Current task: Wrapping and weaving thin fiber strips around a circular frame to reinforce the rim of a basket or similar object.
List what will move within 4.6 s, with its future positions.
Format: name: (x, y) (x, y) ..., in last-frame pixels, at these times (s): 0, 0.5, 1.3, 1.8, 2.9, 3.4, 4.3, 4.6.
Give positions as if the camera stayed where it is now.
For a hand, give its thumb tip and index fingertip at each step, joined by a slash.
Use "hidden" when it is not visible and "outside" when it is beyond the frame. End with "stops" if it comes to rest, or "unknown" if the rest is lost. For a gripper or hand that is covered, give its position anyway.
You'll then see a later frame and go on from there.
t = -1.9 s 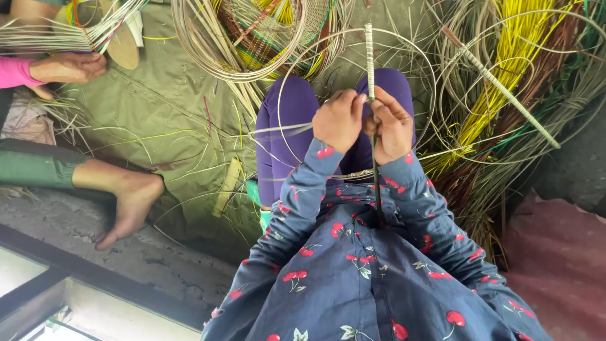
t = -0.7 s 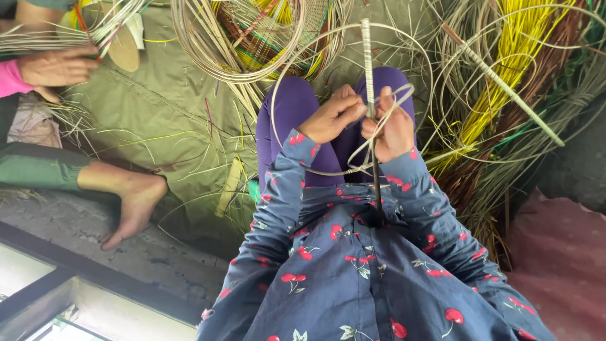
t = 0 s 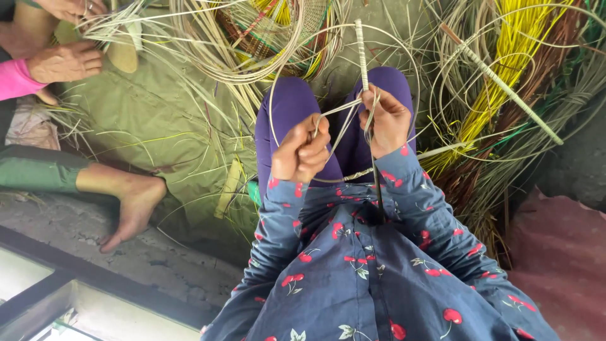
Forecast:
thin pale wrapping strip: (339, 118) (333, 125) (334, 121) (332, 124) (339, 134) (341, 130) (396, 150) (439, 173)
left hand: (301, 124)/(323, 130) (245, 126)/(312, 92) (350, 87)/(341, 55) (349, 80)/(335, 48) (310, 106)/(315, 100) (337, 128)/(325, 121) (432, 232)/(427, 230) (366, 123)/(364, 129)
right hand: (368, 94)/(369, 89) (371, 95)/(371, 90) (370, 98)/(367, 89) (370, 98)/(366, 88) (375, 94)/(375, 87) (374, 95)/(374, 87) (370, 101)/(370, 98) (376, 99)/(372, 101)

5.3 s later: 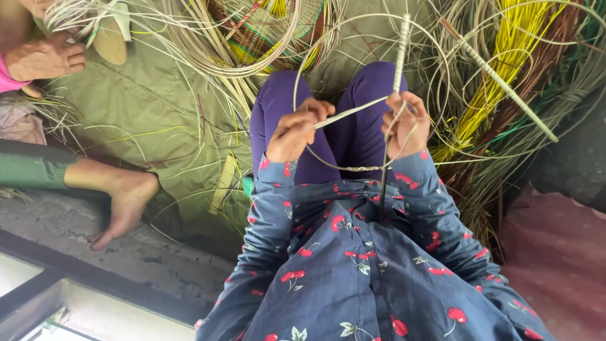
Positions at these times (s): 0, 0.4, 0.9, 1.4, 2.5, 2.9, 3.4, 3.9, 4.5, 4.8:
cane hoop frame with partly wrapped crossbar: (394, 95) (383, 97) (379, 97) (380, 95) (380, 92) (370, 96) (377, 97) (385, 84) (359, 93) (360, 94)
thin pale wrapping strip: (346, 114) (329, 133) (306, 128) (311, 120) (324, 119) (326, 123) (352, 118) (354, 122) (264, 129) (246, 136)
left hand: (311, 123)/(315, 140) (252, 116)/(280, 75) (371, 138)/(357, 113) (362, 141)/(358, 131) (348, 131)/(344, 135) (362, 119)/(357, 107) (354, 133)/(349, 128) (338, 152)/(337, 144) (253, 111)/(205, 81) (324, 113)/(330, 108)
right hand: (395, 95)/(407, 97) (386, 95)/(384, 94) (382, 97)/(380, 94) (382, 98)/(379, 94) (381, 100)/(380, 91) (374, 104)/(373, 96) (380, 105)/(380, 100) (391, 96)/(391, 89) (362, 106)/(363, 97) (365, 103)/(363, 95)

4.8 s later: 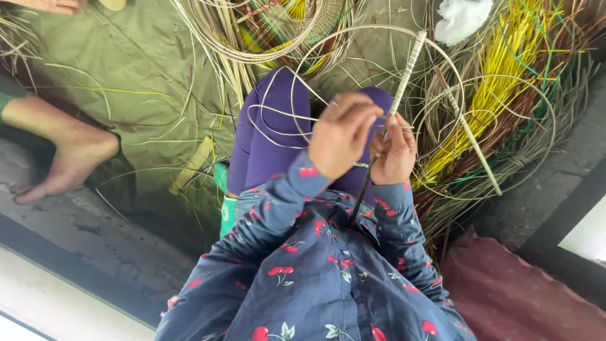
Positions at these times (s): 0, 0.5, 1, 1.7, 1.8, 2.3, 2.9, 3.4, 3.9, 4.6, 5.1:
cane hoop frame with partly wrapped crossbar: (391, 109) (387, 108) (370, 110) (371, 111) (373, 110) (376, 113) (353, 114) (350, 116) (357, 112) (339, 114) (341, 112)
thin pale wrapping strip: (284, 114) (283, 137) (274, 134) (328, 203) (312, 204) (345, 170) (362, 162) (358, 139) (364, 148) (403, 103) (380, 108)
left hand: (375, 115)/(382, 112) (323, 123)/(318, 129) (364, 118)/(357, 121) (409, 233)/(406, 233) (402, 252)/(405, 236) (353, 121)/(365, 106) (350, 122)/(343, 124) (335, 107)/(332, 122) (351, 122)/(352, 121) (338, 117)/(337, 118) (343, 117)/(340, 118)
right hand: (394, 119)/(393, 111) (390, 121)/(388, 112) (375, 125)/(373, 110) (378, 124)/(376, 119) (382, 123)/(377, 118) (377, 123)/(370, 121) (401, 113)/(366, 129) (401, 114)/(367, 123) (398, 117)/(369, 124) (481, 120)/(449, 86) (337, 132)/(344, 115)

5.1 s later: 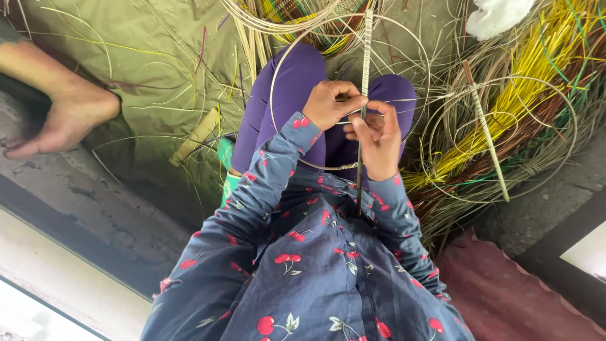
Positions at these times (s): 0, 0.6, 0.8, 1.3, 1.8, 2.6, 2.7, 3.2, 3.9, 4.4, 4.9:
cane hoop frame with partly wrapped crossbar: (365, 98) (394, 101) (401, 103) (406, 98) (404, 97) (403, 98) (398, 98) (395, 97) (400, 100) (399, 99) (406, 99)
thin pale wrapping strip: (407, 100) (357, 143) (344, 129) (295, 87) (298, 97) (297, 116) (299, 113) (446, 174) (438, 177) (443, 177) (435, 179)
left hand: (364, 103)/(360, 104) (340, 170)/(326, 188) (318, 105)/(303, 117) (375, 106)/(375, 84) (402, 93)/(402, 93) (384, 101)/(379, 108) (384, 103)/(380, 108) (436, 218)/(432, 213) (394, 108)/(393, 110) (395, 108)/(392, 112) (398, 114)/(396, 114)
right hand: (357, 119)/(368, 102) (391, 113)/(400, 98) (396, 115)/(408, 102) (399, 117)/(405, 97) (396, 117)/(406, 101) (394, 119)/(404, 106) (391, 117)/(400, 109) (408, 116)/(398, 113) (409, 117)/(397, 120) (407, 113)/(399, 115) (402, 118)/(392, 125)

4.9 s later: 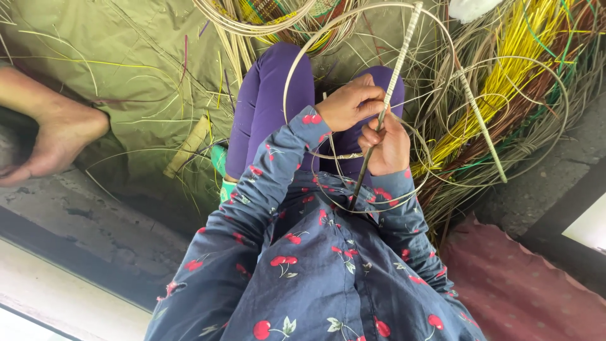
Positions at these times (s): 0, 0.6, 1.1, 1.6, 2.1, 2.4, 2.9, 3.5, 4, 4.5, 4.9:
cane hoop frame with partly wrapped crossbar: (389, 91) (376, 88) (362, 96) (316, 107) (348, 99) (344, 109) (329, 120) (346, 119) (339, 113) (331, 109) (334, 106)
thin pale wrapping strip: (426, 169) (395, 152) (399, 166) (357, 101) (378, 101) (383, 101) (427, 139) (394, 128) (402, 116) (392, 109) (386, 113)
left hand: (383, 107)/(382, 107) (357, 99)/(356, 99) (356, 95)/(362, 104) (295, 99)/(305, 100) (347, 109)/(347, 104) (343, 133)/(342, 129) (327, 142)/(327, 139) (343, 137)/(343, 136) (338, 126)/(341, 123) (331, 118)/(332, 116) (335, 120)/(334, 117)
right hand: (387, 110)/(378, 119) (377, 111)/(378, 103) (372, 113)/(368, 112) (419, 121)/(428, 106) (361, 125)/(355, 116) (363, 125)/(361, 122) (496, 120)/(534, 106) (394, 119)/(452, 102) (342, 192)/(344, 183) (325, 184)/(334, 188) (321, 182)/(325, 182)

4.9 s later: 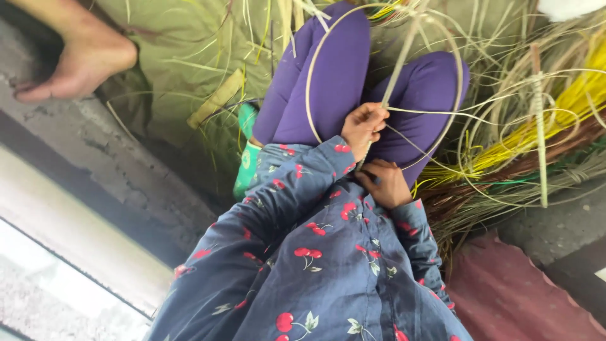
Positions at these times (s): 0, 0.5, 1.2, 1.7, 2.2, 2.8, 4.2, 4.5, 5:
cane hoop frame with partly wrapped crossbar: (387, 95) (386, 104) (410, 116) (406, 113) (405, 112) (408, 111) (415, 113) (412, 110) (410, 111)
thin pale wrapping strip: (445, 112) (455, 116) (472, 139) (468, 132) (471, 129) (464, 126) (464, 128) (468, 123) (464, 127)
bundle of grey-green fiber strips: (549, 178) (549, 178) (549, 178) (549, 178) (549, 178) (560, 146) (534, 147) (525, 148) (512, 150)
left hand: (385, 110)/(384, 107) (385, 117)/(387, 116) (405, 130)/(409, 130) (400, 129)/(405, 128) (400, 128)/(404, 128) (403, 127)/(408, 125) (408, 129)/(411, 129) (404, 127)/(409, 125) (403, 129)/(408, 127)
right hand: (357, 175)/(361, 176) (397, 163)/(398, 159) (463, 218)/(474, 220) (426, 189)/(453, 188) (467, 227)/(468, 221) (443, 147)/(483, 148) (452, 177)/(457, 168) (461, 173)/(469, 183) (471, 189)/(466, 181)

